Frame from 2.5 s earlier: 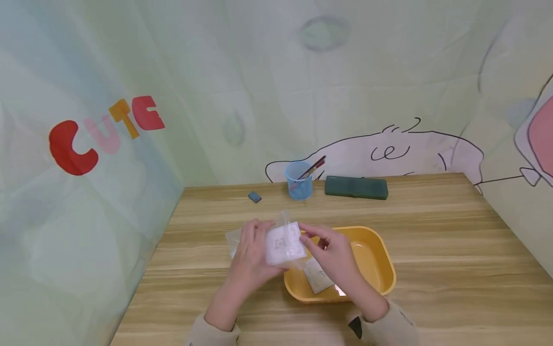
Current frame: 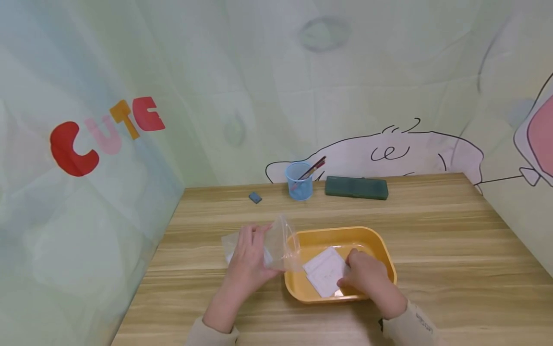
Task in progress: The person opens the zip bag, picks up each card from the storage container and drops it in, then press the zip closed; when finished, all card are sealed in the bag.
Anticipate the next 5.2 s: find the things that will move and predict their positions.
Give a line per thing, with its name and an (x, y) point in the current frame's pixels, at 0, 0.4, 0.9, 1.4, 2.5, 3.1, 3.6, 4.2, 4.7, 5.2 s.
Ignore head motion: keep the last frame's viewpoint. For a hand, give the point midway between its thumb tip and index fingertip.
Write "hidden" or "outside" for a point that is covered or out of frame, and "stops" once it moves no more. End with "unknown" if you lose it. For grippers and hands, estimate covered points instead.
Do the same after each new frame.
white butterfly card: (328, 274) (330, 274) (329, 269) (329, 264) (330, 225) (314, 233) (301, 237) (294, 240) (289, 242) (282, 244)
right hand: (332, 273) (333, 272) (334, 260) (339, 258) (343, 230) (325, 238) (312, 240) (304, 243) (297, 243) (290, 246)

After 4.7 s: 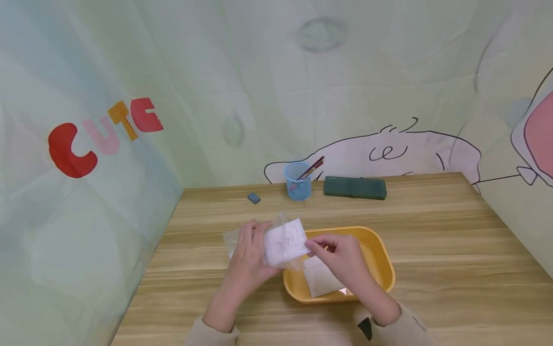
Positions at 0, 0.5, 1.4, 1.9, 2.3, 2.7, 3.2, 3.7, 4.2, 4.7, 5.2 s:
white butterfly card: (286, 242) (279, 244) (274, 244) (273, 244) (273, 243) (272, 244) (273, 244) (272, 244) (273, 244) (272, 244) hidden
plain white card: (325, 277) (325, 277) (326, 276) (323, 277) (332, 275) (333, 274) (331, 268) (331, 248) (322, 222) (308, 232) (289, 242)
right hand: (294, 243) (287, 246) (328, 268) (331, 280) (338, 270) (336, 271) (335, 256) (333, 237) (336, 223) (320, 230) (302, 238)

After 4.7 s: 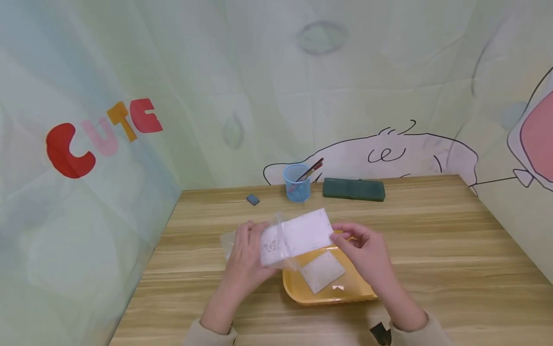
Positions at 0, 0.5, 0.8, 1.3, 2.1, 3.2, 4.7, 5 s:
plain white card: (308, 233) (289, 243) (286, 243) (281, 245) (276, 246) stops
plain white card: (322, 272) (322, 272) (322, 272) (322, 272) (322, 272) (323, 273) (325, 255) (328, 235)
right hand: (320, 232) (302, 240) (296, 242) (289, 244) (297, 243) (327, 272) (333, 248) (338, 235)

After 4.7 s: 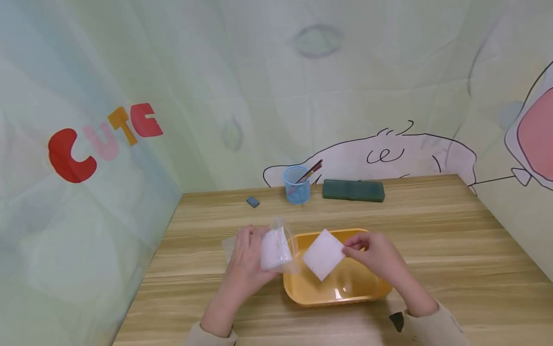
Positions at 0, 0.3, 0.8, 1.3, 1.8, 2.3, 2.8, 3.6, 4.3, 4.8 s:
clear plastic zip bag: (263, 249) (263, 249) (262, 248) (263, 247) (263, 247) (264, 247) (265, 246) (276, 243) (317, 251) (328, 256)
plain white card: (324, 255) (326, 235) (314, 231) (303, 235) (290, 242) (282, 245) (278, 246) (283, 244) (317, 269) (337, 271)
left hand: (264, 249) (265, 248) (265, 247) (265, 246) (264, 246) (266, 245) (268, 246) (276, 238) (284, 230) (298, 239)
right hand: (333, 249) (338, 236) (329, 234) (317, 239) (304, 244) (290, 250) (284, 252) (281, 244) (311, 225) (317, 226)

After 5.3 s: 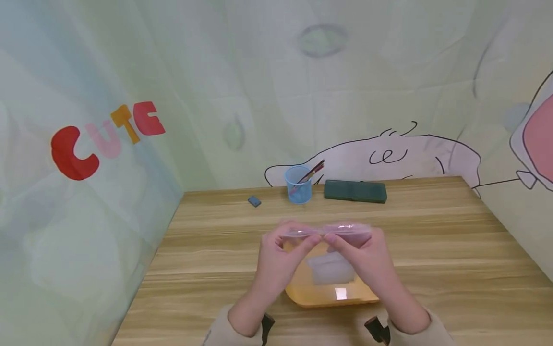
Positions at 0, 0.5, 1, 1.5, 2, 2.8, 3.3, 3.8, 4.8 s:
clear plastic zip bag: (327, 259) (326, 260) (326, 263) (320, 255) (314, 263) (313, 261) (274, 240) (250, 235) (245, 270)
plain white card: (333, 271) (329, 274) (331, 277) (325, 267) (319, 280) (318, 278) (288, 261) (264, 254) (251, 283)
left hand: (308, 233) (308, 234) (305, 237) (283, 233) (272, 234) (269, 232) (227, 205) (210, 197) (221, 237)
right hand: (315, 233) (314, 234) (317, 236) (323, 234) (326, 232) (324, 231) (288, 260) (279, 281) (261, 290)

